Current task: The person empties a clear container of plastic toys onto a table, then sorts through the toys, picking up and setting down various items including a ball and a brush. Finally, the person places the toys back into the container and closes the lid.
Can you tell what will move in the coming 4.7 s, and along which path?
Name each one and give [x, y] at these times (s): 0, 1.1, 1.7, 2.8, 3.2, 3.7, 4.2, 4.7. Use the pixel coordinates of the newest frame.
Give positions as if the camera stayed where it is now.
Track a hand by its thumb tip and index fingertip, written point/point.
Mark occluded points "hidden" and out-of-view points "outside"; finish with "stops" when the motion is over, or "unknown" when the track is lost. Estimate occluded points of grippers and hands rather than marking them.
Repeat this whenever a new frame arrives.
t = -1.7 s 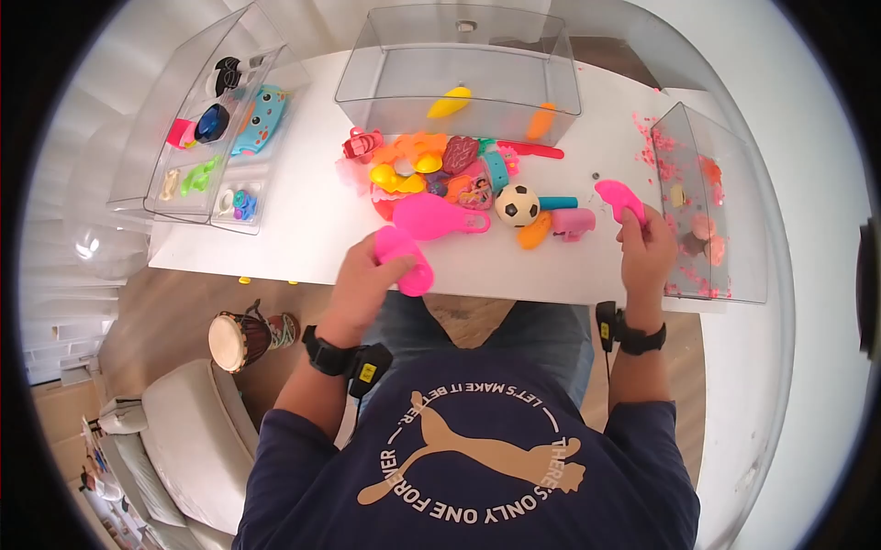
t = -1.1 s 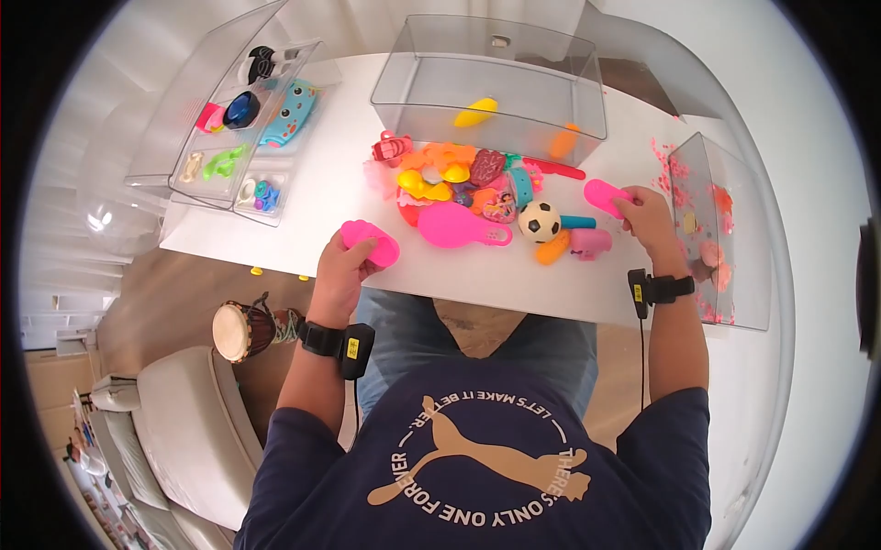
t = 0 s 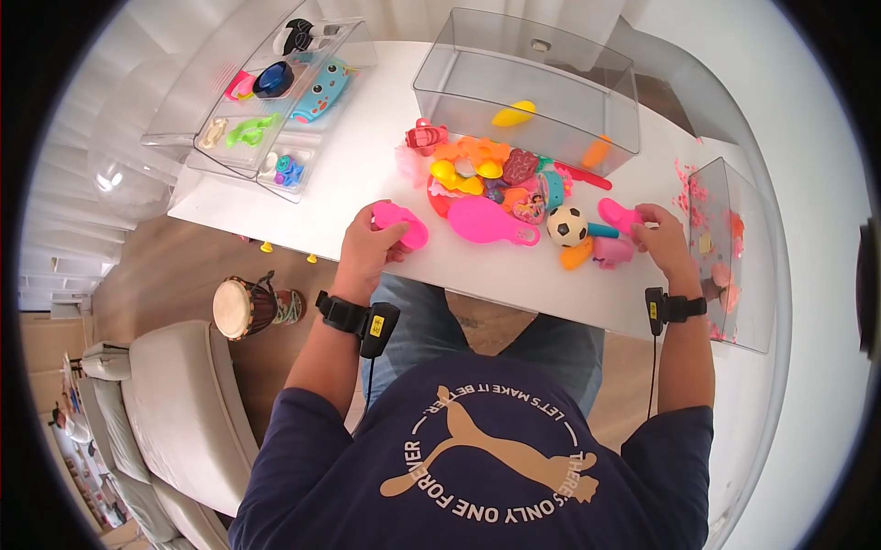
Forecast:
yellow plastic mold half: [456, 177] [456, 177] [472, 184] [443, 177] [488, 208] [499, 205] [482, 204] [507, 205]
yellow plastic mold half: [482, 169] [482, 169] hidden [542, 188] [556, 214] [564, 210] [515, 201] [527, 212]
left hand: [406, 223]/[394, 205] [395, 209]/[386, 183] [457, 192]/[461, 183] [413, 171]/[438, 163] [468, 197]/[484, 191] [486, 207]/[503, 193] [477, 204]/[504, 195] [504, 205]/[519, 204]
right hand: [634, 226]/[636, 210] [503, 176]/[506, 172] [484, 171]/[489, 171] [570, 177]/[560, 170] [585, 206]/[578, 199] [581, 207]/[580, 196] [522, 255]/[523, 233] [538, 248]/[536, 219]

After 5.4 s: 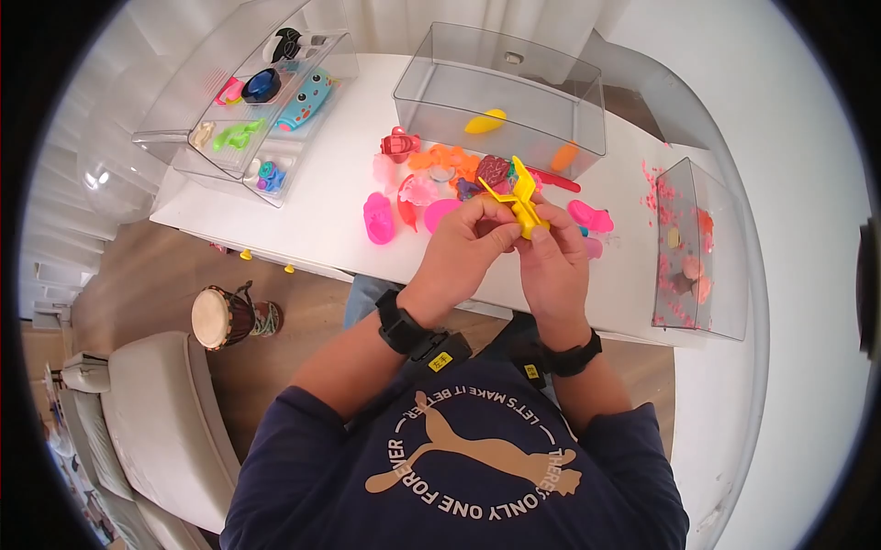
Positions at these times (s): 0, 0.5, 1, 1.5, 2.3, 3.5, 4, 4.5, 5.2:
yellow plastic mold half: [505, 201] [518, 203] [509, 241] [501, 252] [495, 248] [505, 233] [514, 241] [515, 249] [519, 249]
yellow plastic mold half: [526, 197] [537, 203] [530, 238] [532, 242] [522, 262] [550, 240] [533, 244] [530, 251] [531, 255]
left hand: [512, 226]/[514, 223] [518, 236]/[531, 221] [506, 250]/[516, 210] [516, 248]/[515, 240] [507, 251]/[516, 242] [523, 266]/[518, 224] [501, 262]/[512, 217] [503, 277]/[506, 224] [519, 273]/[527, 223]
right hand: [535, 234]/[536, 211] [540, 234]/[544, 211] [537, 230]/[521, 220] [518, 237]/[506, 221] [524, 230]/[509, 208] [559, 242]/[542, 210] [511, 259]/[517, 219] [510, 271]/[515, 230] [514, 271]/[528, 221]

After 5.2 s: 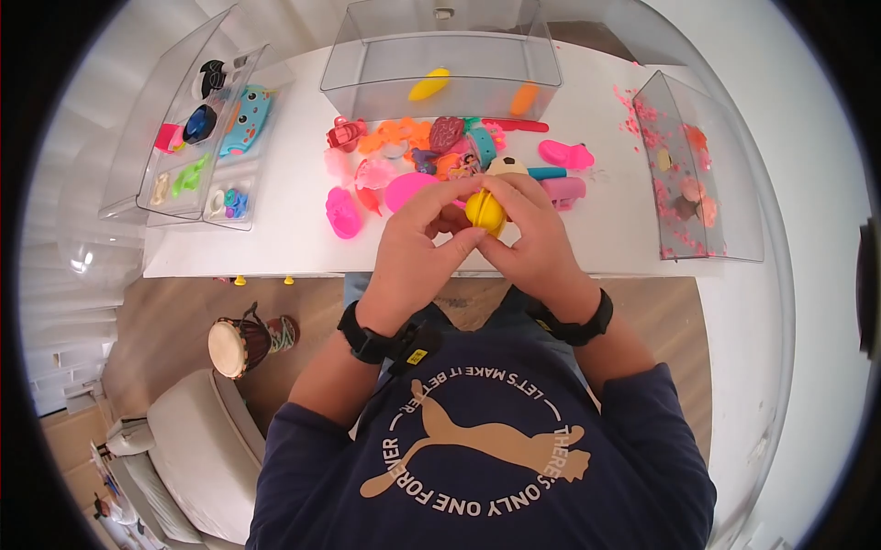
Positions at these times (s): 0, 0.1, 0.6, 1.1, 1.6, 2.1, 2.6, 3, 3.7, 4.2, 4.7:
yellow plastic mold half: [476, 210] [479, 211] [484, 219] [483, 243] [485, 254] [476, 250] [468, 232] [458, 243] [428, 258] [428, 250] [416, 244]
yellow plastic mold half: [493, 213] [494, 214] [500, 216] [512, 233] [490, 238] [486, 236] [498, 223] [488, 240] [448, 267] [449, 263] [440, 250]
left hand: [483, 236]/[479, 180] [484, 238]/[482, 185] [488, 240]/[486, 192] [479, 261]/[484, 221] [479, 267]/[483, 222] [483, 260]/[478, 219] [455, 224]/[456, 203] [432, 228]/[440, 216] [430, 249]/[427, 240] [440, 248]/[431, 233] [436, 260]/[427, 216]
right hand: [479, 235]/[479, 177] [482, 236]/[482, 175] [484, 235]/[484, 171] [494, 250]/[489, 203] [498, 249]/[498, 220] [492, 251]/[492, 221] [478, 260]/[477, 215] [462, 271]/[460, 223] [446, 289]/[441, 235] [433, 277]/[438, 234] [426, 277]/[426, 246]

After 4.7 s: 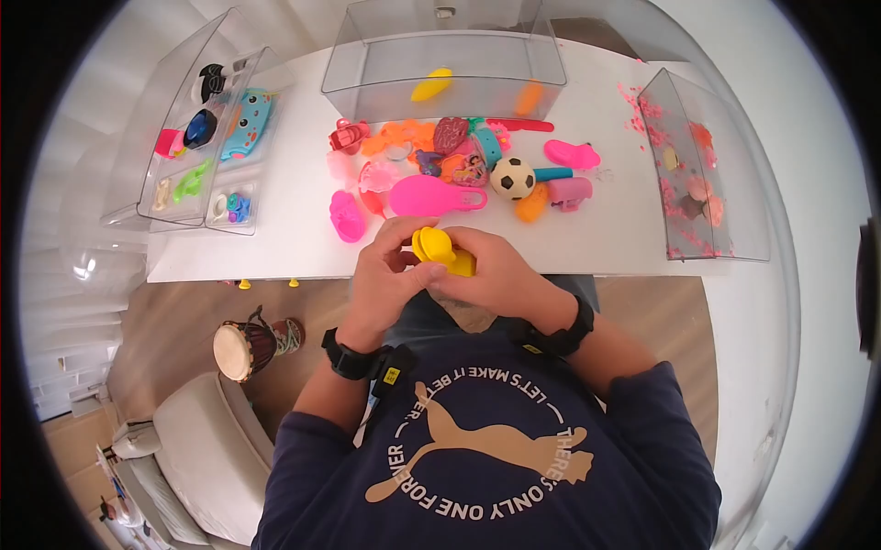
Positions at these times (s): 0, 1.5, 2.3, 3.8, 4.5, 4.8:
yellow plastic mold half: [421, 247] [385, 275] [405, 203] [486, 68] stops
yellow plastic mold half: [446, 253] [537, 40] [475, 85] stops
orange animal-shaped cutter: [417, 133] [417, 133] [417, 133] [385, 134] [430, 137] [471, 165]
left hand: [442, 265]/[433, 220] [359, 258]/[383, 246] [385, 210]/[377, 188] [338, 224]/[333, 212] [376, 150]/[381, 147] [379, 148]/[381, 140]
right hand: [433, 282]/[432, 250] [529, 58]/[535, 30] [409, 230]/[420, 210] [392, 140]/[397, 138] [430, 114]/[425, 135] [487, 148]/[473, 165]

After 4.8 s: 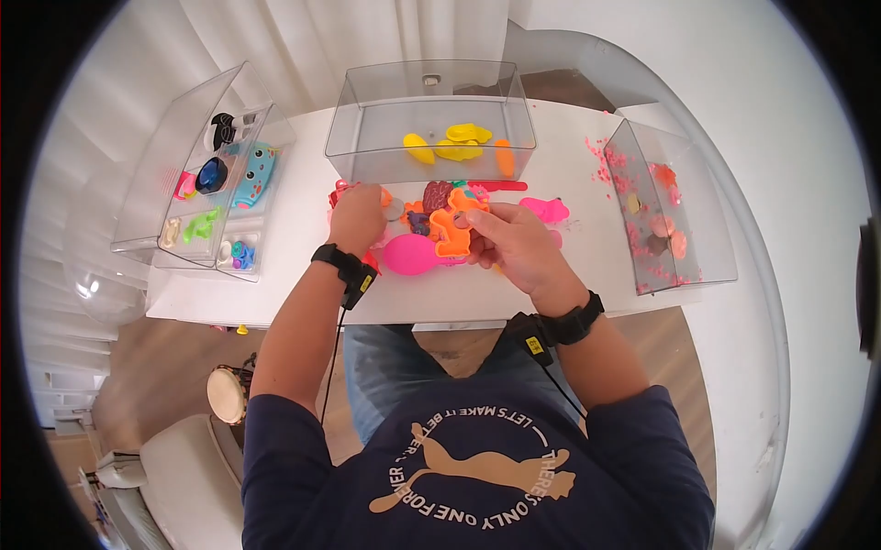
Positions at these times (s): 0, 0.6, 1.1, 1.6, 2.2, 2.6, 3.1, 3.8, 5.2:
orange animal-shaped cutter: [456, 225] [459, 233] [435, 247] [442, 262] [450, 260] [450, 272] [448, 276] [443, 275] [474, 262]
orange animal-shaped cutter: [385, 198] [418, 239] [419, 244] [414, 251] [440, 260] [444, 272] [441, 276] [433, 276] [456, 248]
left hand: [375, 208]/[376, 202] [426, 266]/[419, 210] [443, 278]/[423, 209] [443, 294]/[426, 222] [450, 297]/[441, 225] [447, 308]/[440, 240] [449, 308]/[439, 248] [449, 303]/[437, 247] [432, 241]/[430, 244]
right hand: [468, 212]/[457, 225] [453, 231]/[456, 229] [437, 277]/[443, 255] [435, 292]/[448, 250] [448, 288]/[451, 232] [448, 295]/[439, 243] [451, 297]/[438, 246] [450, 299]/[438, 250] [486, 236]/[451, 244]

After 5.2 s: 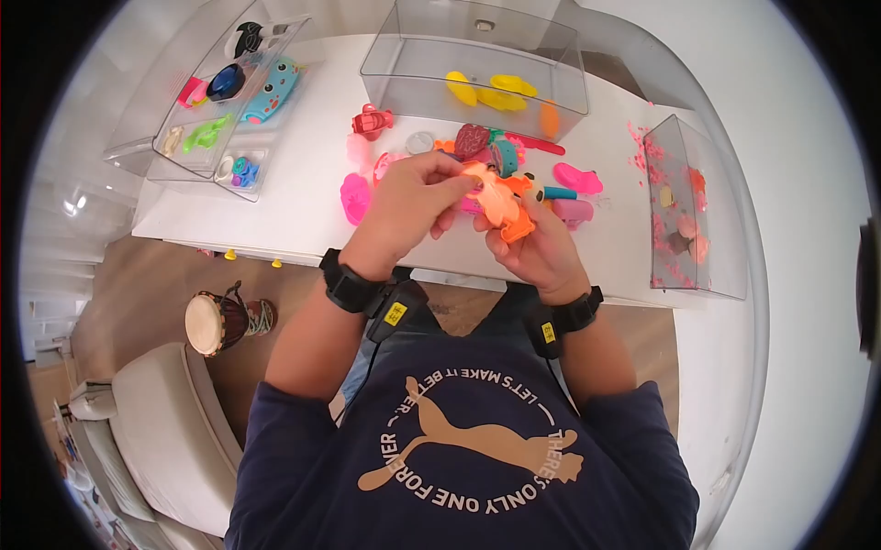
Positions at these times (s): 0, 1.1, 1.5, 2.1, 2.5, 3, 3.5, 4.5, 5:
orange animal-shaped cutter: [512, 213] [499, 206] [509, 211] [483, 237] [545, 223] [504, 241] [481, 238] [488, 236] [492, 237]
orange animal-shaped cutter: [491, 195] [430, 213] [444, 232] [459, 232] [505, 231] [477, 245] [456, 243] [462, 241] [463, 240]
small dark purple toy: [450, 161] [450, 161] [450, 161] [450, 161] [450, 161] [458, 157] [439, 145] [397, 135] hidden
left hand: [475, 179]/[468, 183] [437, 201]/[456, 206] [448, 220]/[469, 225] [449, 230]/[455, 233] [491, 225]/[493, 225] [461, 168]/[458, 144] [439, 151]/[440, 136] [391, 140]/[396, 128] [439, 152]/[427, 132]
right hand: [530, 188]/[488, 190] [491, 221]/[501, 174] [495, 233]/[500, 186] [465, 266]/[459, 226] [515, 221]/[512, 217] [485, 250]/[476, 239] [465, 248]/[453, 231] [469, 245]/[457, 231] [472, 246]/[461, 230]

